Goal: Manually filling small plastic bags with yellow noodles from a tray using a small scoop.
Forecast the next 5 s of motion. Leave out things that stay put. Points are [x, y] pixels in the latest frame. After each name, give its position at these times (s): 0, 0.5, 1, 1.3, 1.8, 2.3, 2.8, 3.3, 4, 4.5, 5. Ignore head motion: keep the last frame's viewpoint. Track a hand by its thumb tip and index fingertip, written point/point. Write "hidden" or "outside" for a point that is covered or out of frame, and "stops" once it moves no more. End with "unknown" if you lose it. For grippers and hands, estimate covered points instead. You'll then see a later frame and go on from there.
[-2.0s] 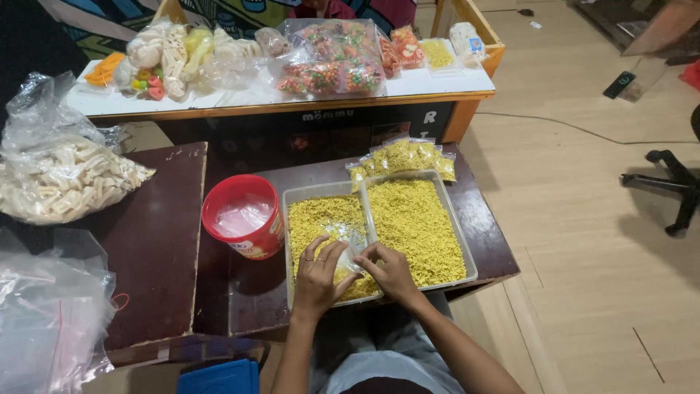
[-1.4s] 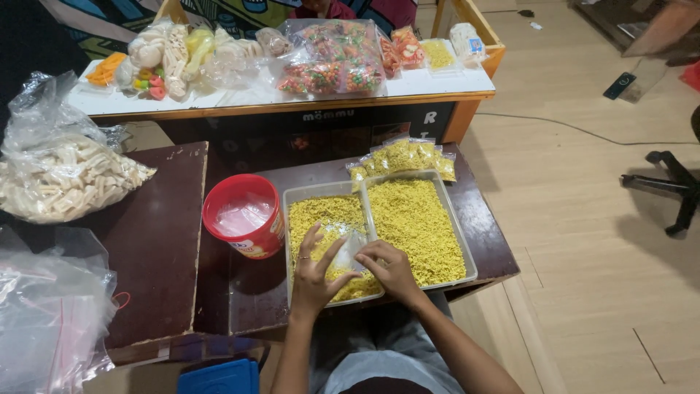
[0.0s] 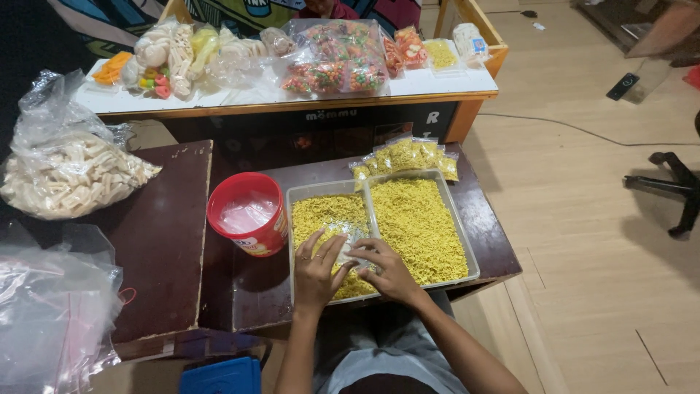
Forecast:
small clear plastic bag: [346, 258] [302, 260] [313, 260] [314, 258] [314, 259] [314, 257] [333, 251] [342, 245] [300, 255] [308, 261] [310, 262]
small translucent plastic scoop: hidden [346, 245] [343, 232] [343, 235] [343, 240] [339, 251] [357, 231] [360, 232] [352, 243] [348, 250] hidden
left hand: [355, 261]/[346, 238] [322, 261]/[289, 243] [331, 262]/[309, 245] [330, 263]/[310, 245] [329, 262]/[308, 246] [330, 262]/[309, 245] [348, 258]/[328, 238] [360, 248]/[344, 232] [314, 254]/[293, 237] [321, 265]/[301, 246] [325, 267]/[304, 250]
right hand: [356, 272]/[346, 254] [355, 259]/[346, 251] [347, 230]/[346, 229] [356, 213]/[355, 211] [346, 239]/[347, 232] [342, 254]/[345, 251] [356, 225]/[363, 223] [364, 222]/[369, 221] [369, 217]/[365, 223] [350, 250]/[354, 250] [342, 266]/[346, 264]

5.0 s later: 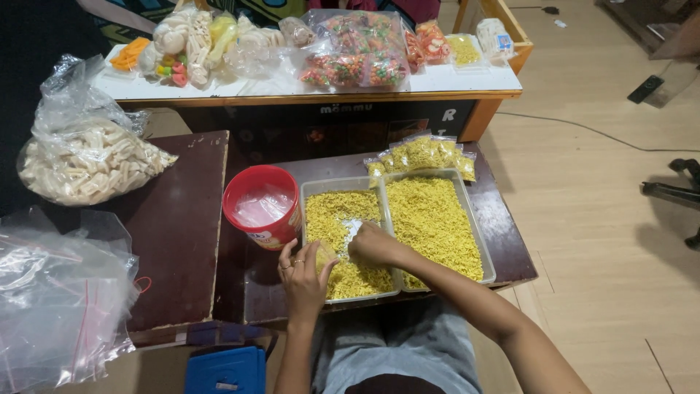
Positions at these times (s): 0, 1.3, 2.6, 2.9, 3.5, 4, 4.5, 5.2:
small clear plastic bag: [324, 257] [360, 247] [329, 272] [334, 272] [345, 262] [358, 249] [315, 263] [336, 270]
small translucent plastic scoop: hidden [375, 229] [362, 264] [367, 261] [368, 245] [372, 230] hidden hidden
left hand: [339, 263]/[318, 245] [378, 249]/[364, 235] [345, 283]/[329, 255] [347, 282]/[333, 254] [366, 266]/[353, 243] [375, 257]/[359, 233] [335, 269]/[309, 248] [350, 280]/[329, 250]
right hand: [355, 262]/[359, 261] [381, 224]/[384, 220] [363, 263]/[368, 269] [367, 265]/[375, 264] [373, 234]/[381, 240] [382, 224]/[387, 221] [387, 240]/[388, 240] [372, 271]/[372, 273]

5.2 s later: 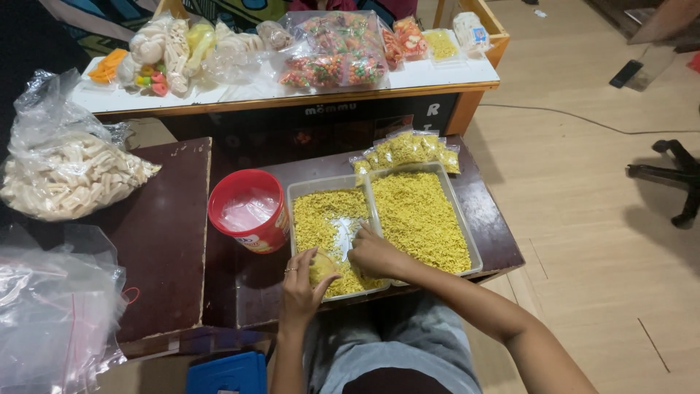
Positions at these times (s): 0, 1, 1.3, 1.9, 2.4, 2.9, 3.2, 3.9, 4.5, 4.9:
small clear plastic bag: [324, 268] [341, 255] [349, 256] [334, 256] [306, 270] [310, 271] [313, 270] [341, 263] [353, 254] [312, 259]
small translucent plastic scoop: hidden [359, 236] [360, 237] [360, 221] hidden hidden hidden [357, 244] [363, 229] [357, 242]
left hand: [339, 277]/[315, 249] [357, 263]/[340, 237] [366, 258]/[350, 233] [352, 256]/[334, 234] [316, 278]/[304, 254] [320, 279]/[306, 252] [324, 280]/[310, 251] [357, 267]/[343, 239] [369, 259]/[352, 235] [324, 264]/[308, 242]
right hand: [361, 268]/[362, 269] [362, 224]/[368, 229] [367, 224]/[374, 230] [369, 212]/[374, 208] [362, 245]/[363, 241] [342, 268]/[355, 272] [350, 266]/[353, 263] [361, 232]/[366, 235] [368, 219]/[374, 217] [362, 233]/[365, 235]

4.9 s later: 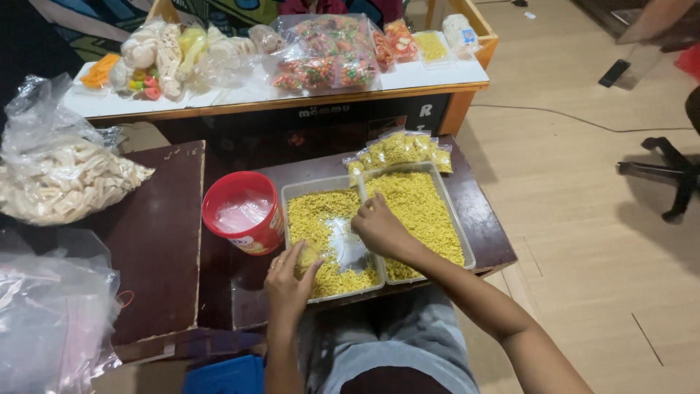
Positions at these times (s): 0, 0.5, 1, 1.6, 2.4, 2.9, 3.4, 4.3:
small clear plastic bag: [307, 258] [303, 272] [305, 272] [319, 267] [351, 254] [354, 249] [331, 252] [309, 260]
small translucent plastic scoop: [352, 241] [346, 255] [341, 269] [349, 262] [363, 231] [363, 232] [360, 229] [353, 262]
left hand: [320, 263]/[304, 242] [313, 278]/[300, 255] [315, 277]/[301, 254] [324, 276]/[312, 251] [368, 259]/[353, 232] [372, 255]/[354, 233] [346, 258]/[331, 230] [317, 261]/[302, 238]
right hand: [358, 231]/[360, 234] [348, 253]/[346, 252] [334, 273]/[344, 274] [347, 257]/[351, 258] [375, 220]/[376, 220] [377, 219]/[380, 219] [367, 229]/[376, 229] [344, 259]/[351, 260]

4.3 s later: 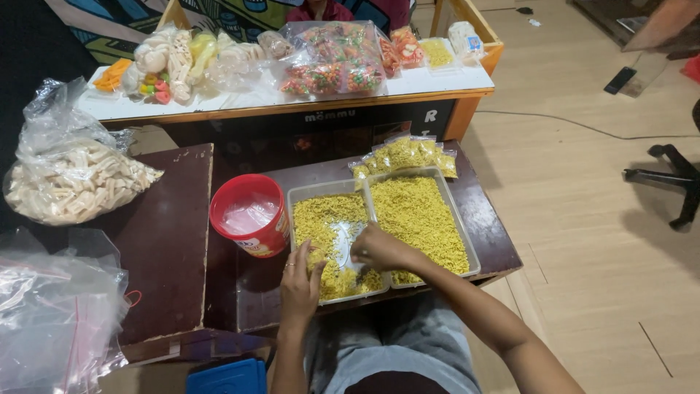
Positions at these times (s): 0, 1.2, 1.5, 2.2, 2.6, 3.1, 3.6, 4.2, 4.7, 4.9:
small clear plastic bag: [315, 263] [356, 265] [353, 258] [357, 257] stops
small translucent plastic scoop: [359, 266] [362, 244] [363, 241] [366, 240] [366, 244] [367, 243] hidden hidden hidden hidden
left hand: [323, 264]/[309, 241] [358, 255]/[362, 233] [366, 261]/[364, 247] [368, 258]/[365, 243] [376, 268]/[361, 254] [370, 262]/[365, 257] [374, 262]/[371, 252] [364, 260]/[365, 247] stops
right hand: [350, 263]/[357, 263] [363, 236]/[362, 235] [369, 236]/[360, 235] [373, 230]/[364, 233] [372, 237]/[360, 238] [379, 232]/[367, 235] [371, 242]/[358, 247] [371, 244]/[368, 239] [374, 239]/[371, 238] [374, 235]/[371, 233]

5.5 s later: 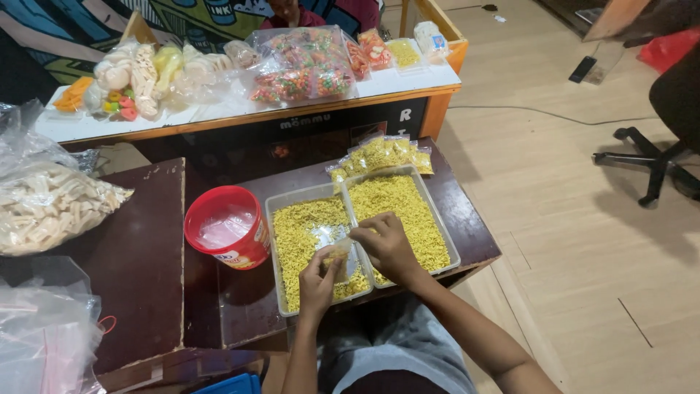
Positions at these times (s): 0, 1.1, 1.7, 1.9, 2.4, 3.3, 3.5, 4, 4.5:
small clear plastic bag: [335, 259] [318, 253] [329, 257] [333, 257] [337, 260] [339, 261] stops
left hand: [339, 259]/[337, 249] [326, 252]/[319, 243] [335, 256]/[330, 243] [337, 257]/[330, 243] [336, 255]/[335, 250] [340, 257]/[338, 255] [338, 256]/[334, 256] [341, 260]/[337, 257] [338, 260]/[332, 261]
right hand: [358, 236]/[349, 236] [352, 244]/[346, 242] [341, 252]/[336, 244] [345, 247]/[344, 245] [346, 251]/[345, 248] [348, 252]/[347, 251] [351, 249]/[349, 249] [349, 254]/[345, 254] [348, 259]/[362, 259]

